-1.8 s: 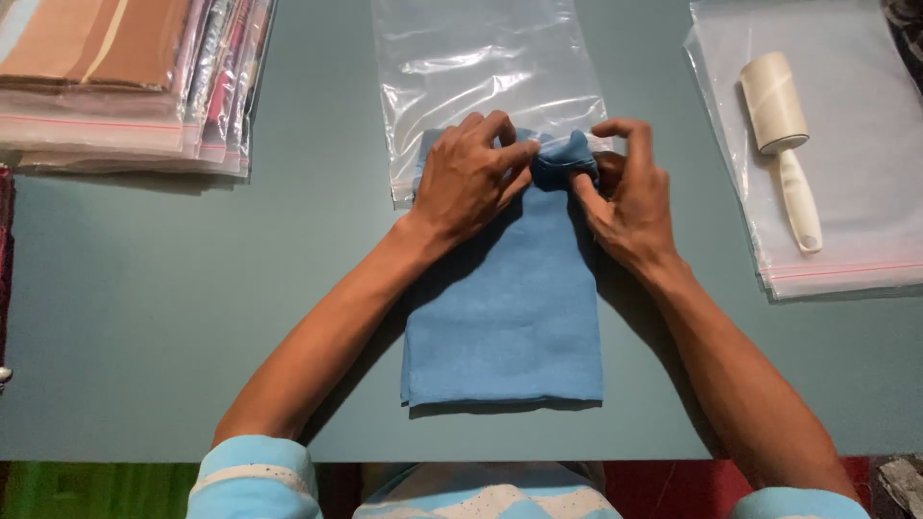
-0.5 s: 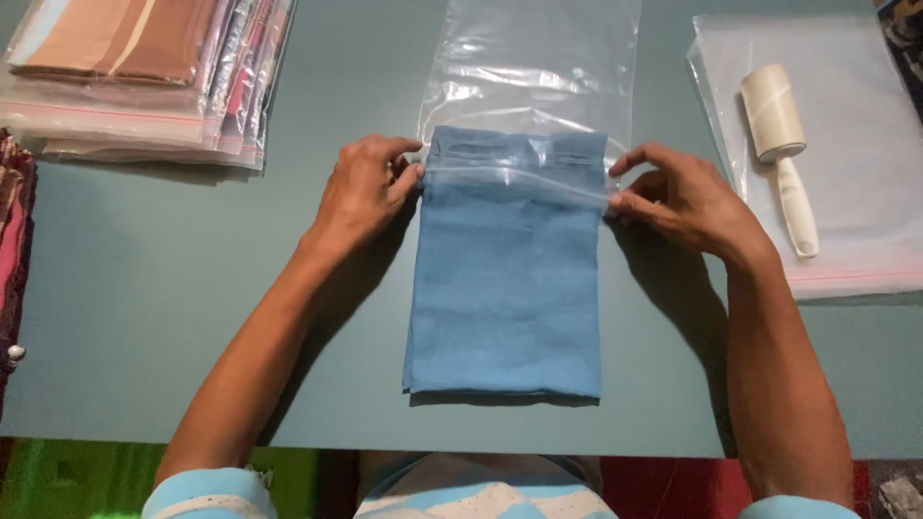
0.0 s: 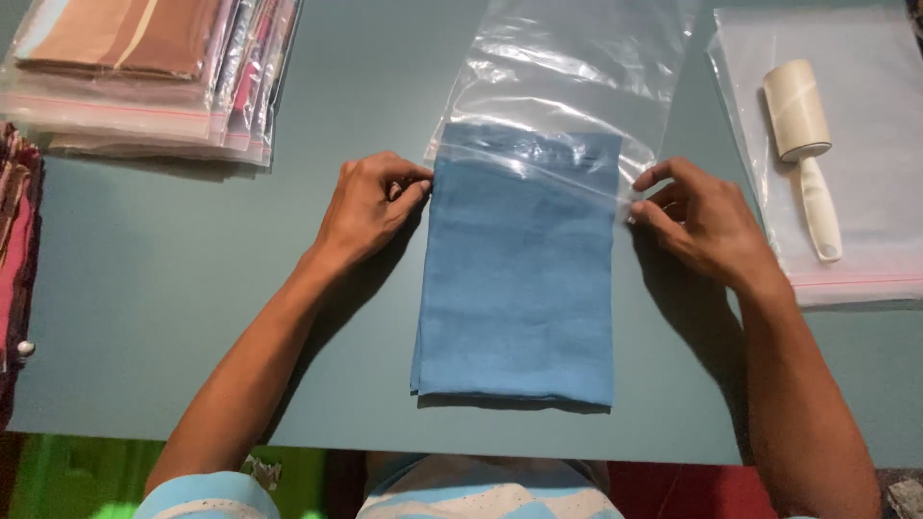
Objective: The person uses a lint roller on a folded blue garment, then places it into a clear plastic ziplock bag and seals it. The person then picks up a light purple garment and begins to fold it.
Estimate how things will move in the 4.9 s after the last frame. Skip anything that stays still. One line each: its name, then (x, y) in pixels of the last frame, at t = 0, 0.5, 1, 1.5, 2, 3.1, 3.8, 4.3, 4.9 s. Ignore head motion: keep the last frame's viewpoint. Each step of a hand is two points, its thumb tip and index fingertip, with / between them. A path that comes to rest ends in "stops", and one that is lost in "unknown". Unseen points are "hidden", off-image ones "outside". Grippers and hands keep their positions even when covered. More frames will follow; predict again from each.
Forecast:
folded blue garment: (519, 264) (519, 263) (522, 261) (520, 267) (516, 263) (518, 282) (532, 250) (536, 247) (511, 191)
clear plastic ziplock bag: (570, 79) (575, 97) (591, 91) (587, 94) (547, 84) (521, 103) (509, 89) (519, 86) (499, 80)
left hand: (424, 183)/(435, 179) (459, 181)/(440, 151) (459, 184)/(431, 172) (439, 161)/(460, 138) (423, 180)/(410, 175) (433, 240)/(461, 207) (477, 241)/(493, 197) (539, 188)/(540, 187) (534, 174)/(543, 169)
right hand: (639, 209)/(641, 193) (618, 227)/(605, 212) (624, 229)/(601, 213) (620, 241)/(593, 219) (635, 213)/(619, 179) (468, 317)/(476, 233) (500, 313)/(502, 230) (515, 283)/(539, 213) (511, 231)/(504, 163)

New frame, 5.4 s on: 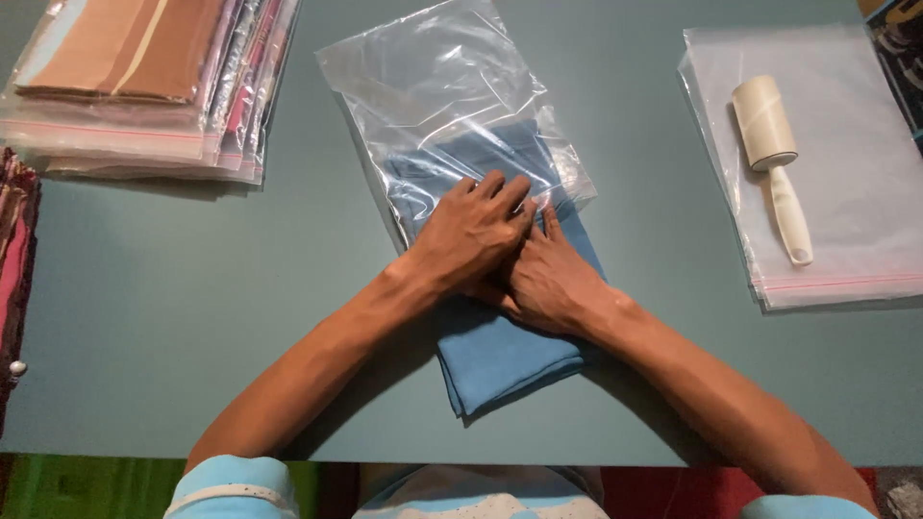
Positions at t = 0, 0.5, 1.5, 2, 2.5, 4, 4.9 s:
folded blue garment: (495, 262) (483, 219) (483, 290) (505, 230) (500, 230) (498, 169) (489, 144)
clear plastic ziplock bag: (450, 123) (462, 113) (459, 159) (515, 142) (513, 126) (488, 102) (489, 98)
left hand: (528, 207)/(521, 215) (511, 199)/(513, 199) (563, 251)/(567, 258) (562, 236)/(589, 218) (447, 249)/(479, 196) (508, 215)/(528, 167) (522, 204)/(568, 169)
right hand: (490, 295)/(479, 236) (468, 220)/(467, 170) (490, 284)/(496, 239) (486, 268)/(476, 218) (469, 271)/(471, 212) (482, 283)/(481, 255) (493, 275)/(483, 229)

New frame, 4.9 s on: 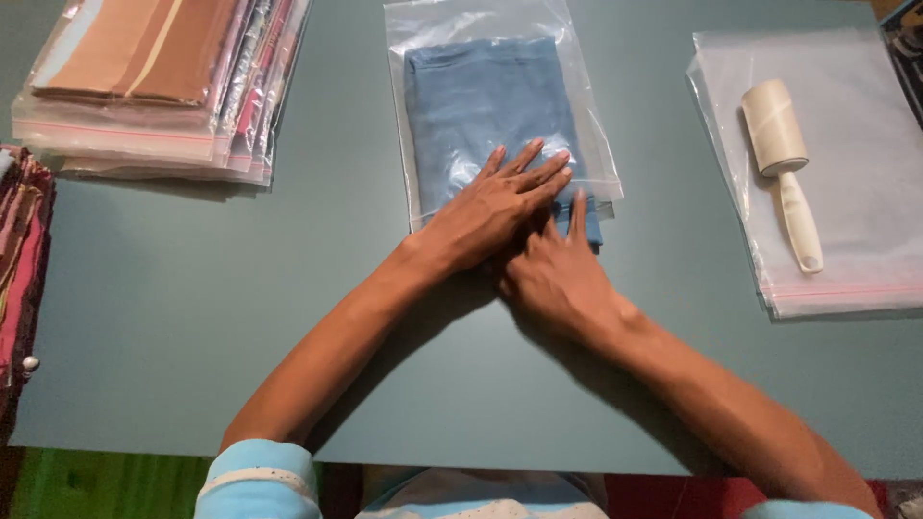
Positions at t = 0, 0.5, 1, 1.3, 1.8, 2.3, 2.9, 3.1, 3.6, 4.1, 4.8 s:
folded blue garment: (496, 147) (497, 127) (502, 137) (508, 121) (511, 102) (512, 105) (510, 116) stops
clear plastic ziplock bag: (498, 101) (503, 104) (508, 107) (511, 108) (513, 112) (513, 121) (509, 124) (512, 126) stops
left hand: (528, 207)/(575, 172) (538, 214)/(583, 177) (542, 208)/(582, 179) (546, 214)/(581, 192) (568, 216)/(596, 189) (468, 215)/(480, 190) (437, 231)/(428, 235) (432, 240)/(425, 234) stops
right hand: (498, 277)/(489, 231) (473, 266)/(487, 218) (476, 258)/(503, 190) (479, 262)/(503, 201) (484, 279)/(503, 224) (558, 260)/(551, 244) (619, 251)/(611, 231) (622, 254)/(612, 232) (607, 248)/(599, 230) (597, 259)/(586, 236) (575, 262)/(562, 243)

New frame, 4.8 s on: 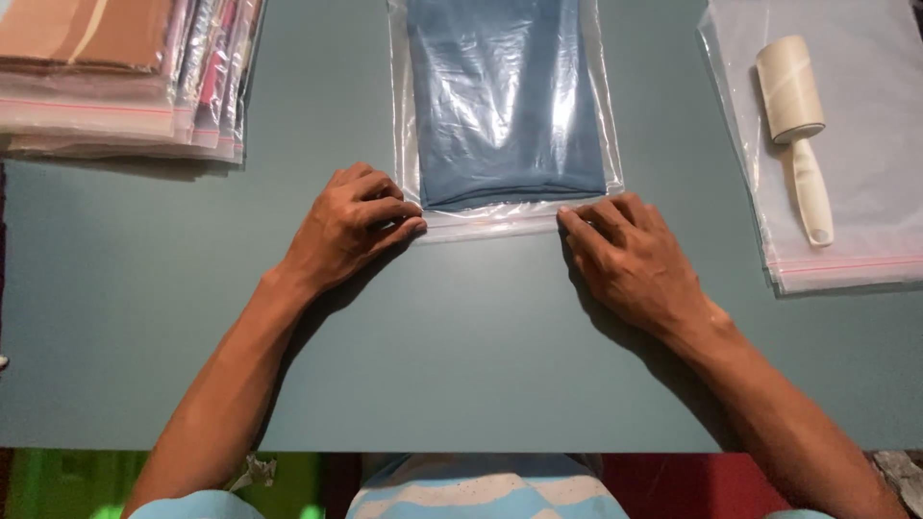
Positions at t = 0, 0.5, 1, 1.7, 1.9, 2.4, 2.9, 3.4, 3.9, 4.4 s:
left hand: (420, 223)/(419, 216) (420, 224)/(419, 217) (422, 222)/(420, 218) (421, 222)/(419, 218) (420, 221)/(418, 218) (419, 222)/(419, 217) (453, 242)/(460, 233) (456, 236)/(456, 235) (463, 237)/(455, 243) (455, 247)/(443, 251)
right hand: (575, 241)/(562, 222) (559, 244)/(544, 221) (534, 247)/(519, 228) (513, 248)/(502, 238) (510, 244)/(505, 236) (492, 245)/(481, 237) (488, 251)/(472, 234) (484, 253)/(476, 237) (591, 249)/(573, 219) (656, 234)/(650, 210)

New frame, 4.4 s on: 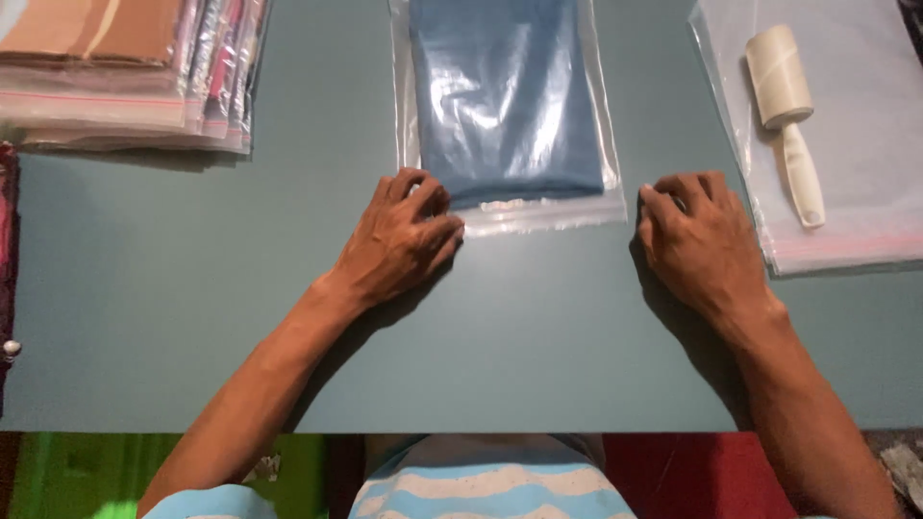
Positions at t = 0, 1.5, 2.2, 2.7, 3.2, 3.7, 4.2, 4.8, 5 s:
folded blue garment: (506, 84) (508, 146) (516, 190) (511, 191) (512, 190) (511, 192) (507, 197) (515, 204) (518, 186)
clear plastic ziplock bag: (506, 95) (506, 158) (517, 204) (512, 207) (513, 203) (511, 205) (508, 212) (516, 223) (518, 194)
left hand: (459, 230)/(447, 235) (403, 135)/(400, 99) (380, 148)/(412, 146) (499, 172)/(493, 110) (504, 199)/(497, 132) (503, 206)/(495, 138) (486, 203)/(485, 148) (426, 179)/(430, 172) (383, 121)/(402, 125)
right hand: (653, 218)/(647, 194) (612, 142)/(597, 96) (632, 123)/(607, 111) (527, 187)/(510, 126) (519, 201)/(502, 143) (518, 206)/(500, 147) (532, 196)/(518, 143) (603, 177)/(598, 170) (632, 123)/(616, 117)

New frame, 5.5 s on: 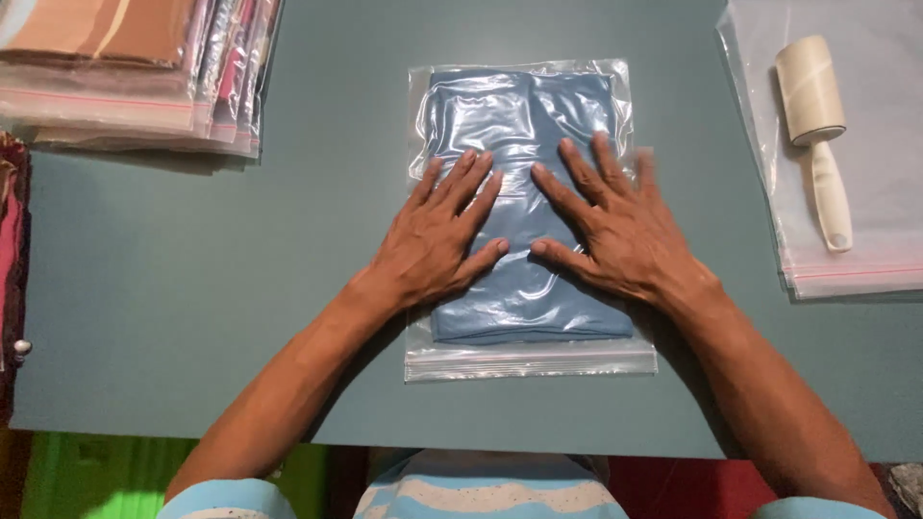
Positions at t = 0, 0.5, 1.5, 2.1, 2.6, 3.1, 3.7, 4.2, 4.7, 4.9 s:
folded blue garment: (526, 203) (540, 254) (564, 136) (553, 93) (551, 95) (553, 96) (554, 95) (556, 93) (562, 91) (528, 143)
clear plastic ziplock bag: (526, 215) (541, 265) (562, 149) (552, 105) (550, 107) (552, 108) (554, 108) (556, 105) (561, 104) (529, 155)
left hand: (510, 243)/(502, 177) (493, 222)/(506, 202) (477, 216)/(477, 187) (475, 217)/(475, 167) (470, 231)/(473, 169) (466, 234)/(475, 163) (454, 235)/(467, 161) (458, 239)/(464, 165) (445, 234)/(483, 195) (432, 283)/(467, 203)
right hand: (530, 247)/(534, 173) (561, 203)/(569, 143) (573, 217)/(575, 146) (516, 263)/(510, 234) (506, 262)/(493, 236) (492, 267)/(476, 234) (477, 280)/(462, 233) (574, 267)/(564, 228) (686, 245)/(695, 227) (696, 245)/(700, 241)

